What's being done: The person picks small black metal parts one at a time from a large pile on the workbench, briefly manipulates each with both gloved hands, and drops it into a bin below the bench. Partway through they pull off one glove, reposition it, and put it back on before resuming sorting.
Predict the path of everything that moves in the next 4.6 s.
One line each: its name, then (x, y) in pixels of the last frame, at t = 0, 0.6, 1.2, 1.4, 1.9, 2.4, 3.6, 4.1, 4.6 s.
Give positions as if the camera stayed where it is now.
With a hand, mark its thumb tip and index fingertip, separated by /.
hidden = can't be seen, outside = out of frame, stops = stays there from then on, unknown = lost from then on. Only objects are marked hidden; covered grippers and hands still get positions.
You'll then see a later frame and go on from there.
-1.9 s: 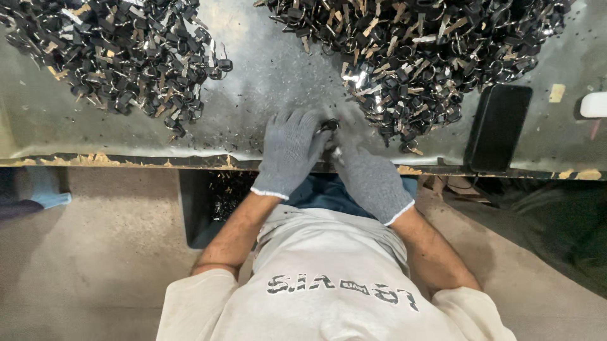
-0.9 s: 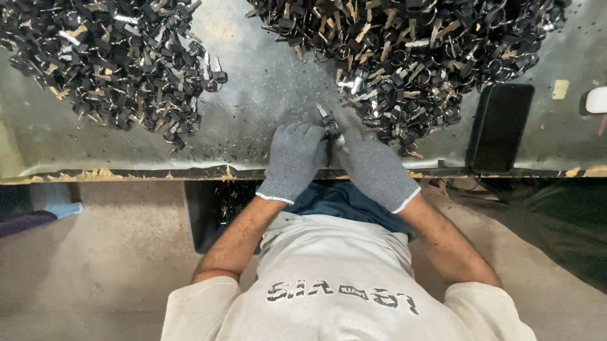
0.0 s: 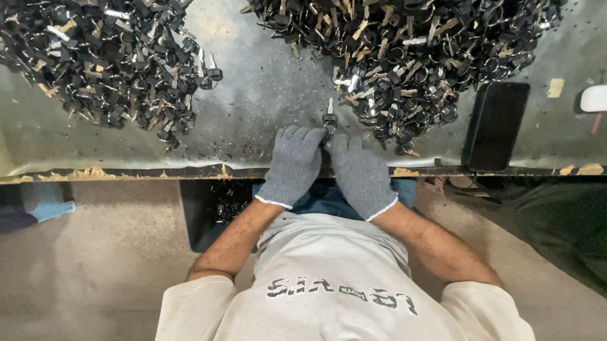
black-headed keys on a ring: (329, 121) (333, 132) (329, 137) (328, 131) (330, 132) (324, 127) (330, 119) stops
small metal scraper blade: (337, 144) (336, 147) (339, 142) (339, 131) (335, 140) (336, 138) hidden hidden (348, 131)
left hand: (314, 148)/(321, 131) (315, 151)/(313, 143) (320, 151)/(312, 153) (321, 153)/(312, 154) (320, 153)/(316, 152) (308, 136)/(301, 143) (320, 141)/(320, 132) (321, 139)/(322, 126) (320, 139)/(321, 125)
right hand: (337, 150)/(343, 141) (336, 156)/(346, 146) (343, 150)/(353, 134) (337, 146)/(346, 123) (334, 155)/(343, 141) (339, 150)/(352, 131) (337, 143)/(348, 110) (338, 142)/(348, 123) (342, 145)/(349, 108)

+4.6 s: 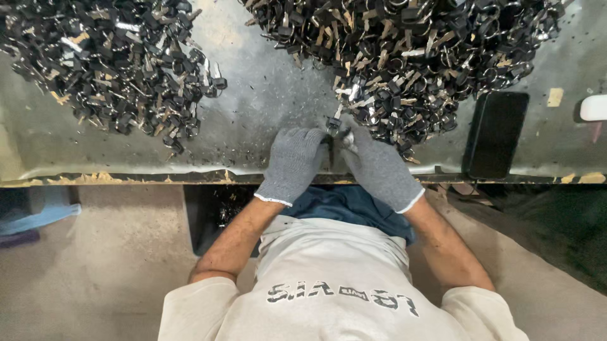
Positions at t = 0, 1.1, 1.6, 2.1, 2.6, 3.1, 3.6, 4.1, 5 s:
black-headed keys on a ring: (333, 126) (334, 129) (328, 137) (333, 143) (342, 141) (335, 133) (332, 134) (324, 141) (197, 110)
small metal scraper blade: (348, 139) hidden (339, 154) (343, 155) (352, 150) (336, 145) (336, 144) hidden hidden
left hand: (321, 147)/(321, 133) (320, 158)/(326, 138) (321, 155)/(314, 151) (324, 161)/(316, 164) (335, 148)/(335, 133) (322, 152)/(323, 145) (318, 154)/(318, 135) (320, 161)/(317, 159) (327, 108)/(319, 103)
right hand: (342, 153)/(350, 117) (337, 161)/(341, 150) (342, 163)/(350, 158) (338, 164)/(345, 145) (349, 164)/(362, 148) (342, 154)/(350, 143) (332, 161)/(340, 135) (339, 164)/(345, 156) (342, 166)/(354, 138)

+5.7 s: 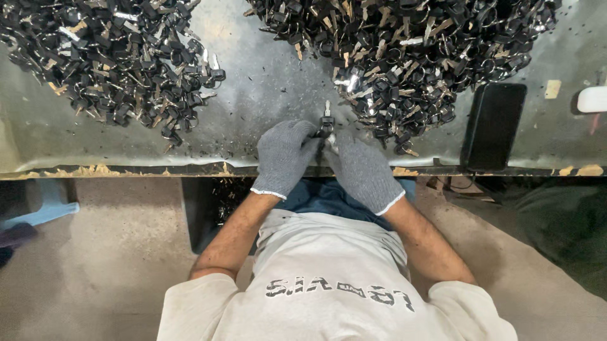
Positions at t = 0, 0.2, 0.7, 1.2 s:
left hand: (318, 141)/(312, 132) (314, 141)/(314, 132) (314, 143)/(314, 134) (311, 142)/(309, 119)
right hand: (330, 155)/(340, 128) (328, 145)/(337, 124) (333, 143)/(344, 131) (331, 144)/(340, 108)

